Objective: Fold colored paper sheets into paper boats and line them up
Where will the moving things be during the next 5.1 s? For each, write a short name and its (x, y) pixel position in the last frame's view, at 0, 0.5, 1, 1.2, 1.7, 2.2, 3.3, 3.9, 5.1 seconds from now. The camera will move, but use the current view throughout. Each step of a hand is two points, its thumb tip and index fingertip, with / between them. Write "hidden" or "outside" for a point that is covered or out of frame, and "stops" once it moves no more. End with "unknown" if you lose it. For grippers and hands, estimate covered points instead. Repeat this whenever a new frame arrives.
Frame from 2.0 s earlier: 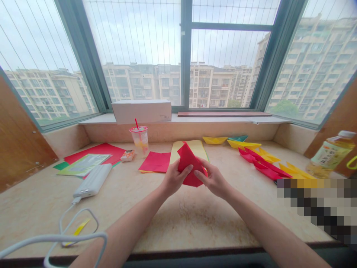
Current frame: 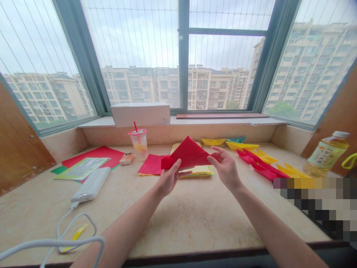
red folded paper sheet: (188, 154) (185, 151) (187, 151) (187, 151) (189, 149) (194, 146) (194, 150) (195, 153) (196, 149)
left hand: (181, 160)/(185, 157) (178, 157)/(181, 157) (181, 160)/(184, 160) (181, 159)/(185, 158) (174, 156)/(176, 155) (172, 155)/(169, 150) (172, 155)/(176, 161) (173, 154)/(172, 154) (175, 156)/(181, 155)
right hand: (209, 157)/(211, 148) (212, 155)/(217, 153) (212, 156)/(212, 148) (210, 156)/(210, 149) (209, 157)/(208, 160) (213, 154)/(210, 156) (215, 155)/(213, 154) stops

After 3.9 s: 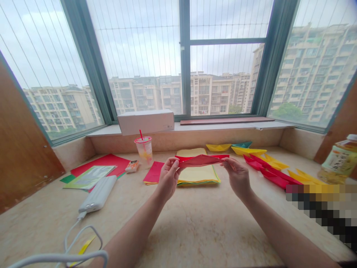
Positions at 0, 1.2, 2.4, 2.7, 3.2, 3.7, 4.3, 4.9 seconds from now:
red folded paper sheet: (201, 160) (202, 156) (195, 156) (194, 157) (197, 156) (197, 156) (199, 154) (194, 154)
left hand: (179, 161)/(178, 162) (181, 164)/(187, 162) (177, 161)/(175, 162) (177, 161)/(174, 160) (182, 166)/(182, 161) (183, 167)/(185, 160) (183, 166)/(184, 160) (192, 169)/(196, 165)
right hand: (223, 162)/(221, 161) (221, 160)/(218, 161) (218, 162)/(213, 163) (217, 162)/(216, 156) (222, 160)/(221, 158) (216, 163)/(214, 157) (223, 163)/(218, 158) (202, 178)/(193, 170)

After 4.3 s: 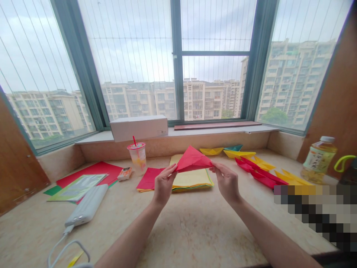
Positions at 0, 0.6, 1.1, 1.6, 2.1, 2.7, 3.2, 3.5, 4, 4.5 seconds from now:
red folded paper sheet: (192, 159) (188, 159) (185, 161) (191, 171) (195, 182) (198, 186) (192, 177) (190, 179) (188, 175) (188, 173)
left hand: (177, 172)/(178, 165) (186, 174)/(190, 170) (183, 171)/(183, 164) (183, 173)/(184, 177) (187, 179)/(189, 181) (190, 184)/(190, 201) (190, 183)/(195, 199) (193, 186)/(196, 196) (193, 182)/(197, 195) (194, 181)/(193, 197)
right hand: (215, 167)/(210, 162) (195, 182)/(187, 174) (202, 176)/(196, 166) (201, 173)/(195, 173) (208, 169)/(205, 179) (210, 171)/(211, 181) (204, 175)/(205, 187) (204, 174)/(204, 186) (203, 174)/(199, 179) (201, 174)/(199, 174)

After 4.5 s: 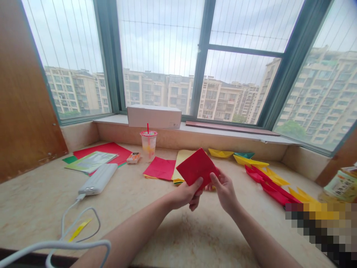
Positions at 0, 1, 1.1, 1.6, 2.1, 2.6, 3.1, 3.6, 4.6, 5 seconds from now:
red folded paper sheet: (198, 169) (208, 165) (210, 164) (207, 162) (198, 172) (203, 179) (204, 179) (203, 180) (199, 174) (201, 181)
left hand: (204, 178)/(199, 193) (193, 163)/(192, 172) (194, 164)/(194, 172) (197, 172)/(194, 183) (189, 171)/(193, 169) (197, 179)/(200, 174) (195, 171)/(196, 160) (199, 181)/(202, 169) (198, 178)/(194, 160) (205, 185)/(209, 176)
right hand: (211, 173)/(208, 173) (215, 170)/(212, 172) (215, 169)/(213, 170) (215, 169)/(211, 169) (218, 174)/(212, 161) (216, 174)/(208, 177) (215, 172)/(214, 166) (209, 178)/(206, 168) (202, 181)/(197, 170) (205, 181)/(203, 172)

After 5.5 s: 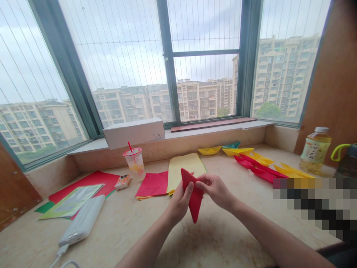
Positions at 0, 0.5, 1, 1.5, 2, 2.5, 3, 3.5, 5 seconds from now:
red folded paper sheet: (193, 193) (193, 183) (193, 181) (193, 180) (196, 181) (196, 184) (195, 185) (198, 183) (202, 178)
left hand: (193, 181)/(194, 175) (192, 180)/(192, 178) (194, 181)/(191, 182) (194, 183)/(194, 176) (195, 184)/(194, 177) (196, 185)/(191, 184) (195, 183)/(189, 172) (197, 188)/(201, 181) (194, 184)/(186, 182)
right hand: (195, 181)/(194, 182) (198, 177)/(197, 178) (196, 183)/(200, 186) (197, 184)/(193, 179) (199, 182)/(189, 179) (200, 179)/(198, 180) (199, 180)/(200, 175) (201, 184)/(197, 185) (224, 163)/(217, 165)

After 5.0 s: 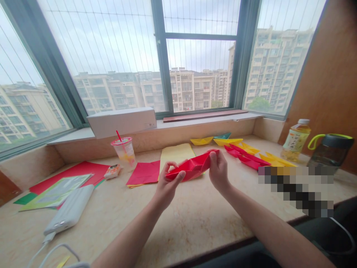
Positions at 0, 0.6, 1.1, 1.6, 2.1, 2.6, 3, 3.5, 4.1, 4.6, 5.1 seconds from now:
red folded paper sheet: (192, 167) (194, 177) (188, 172) (185, 170) (189, 174) (191, 169) (193, 171) (188, 167) (189, 168) (191, 171) (183, 168)
left hand: (184, 173)/(176, 171) (198, 195)/(202, 184) (188, 173)/(184, 163) (186, 170)/(192, 175) (196, 182)/(193, 188) (190, 177)/(192, 185) (193, 181)/(193, 188) (193, 180)/(191, 185) (192, 176)/(189, 191) (188, 174)/(195, 192) (190, 173)/(191, 177)
right hand: (213, 153)/(207, 155) (202, 162)/(200, 162) (194, 162)/(192, 166) (192, 165)/(189, 170) (194, 162)/(188, 167) (200, 160)/(192, 165) (205, 156)/(197, 162) (192, 168)/(187, 177) (191, 164)/(187, 170) (193, 166)/(185, 171) (189, 168)/(182, 168)

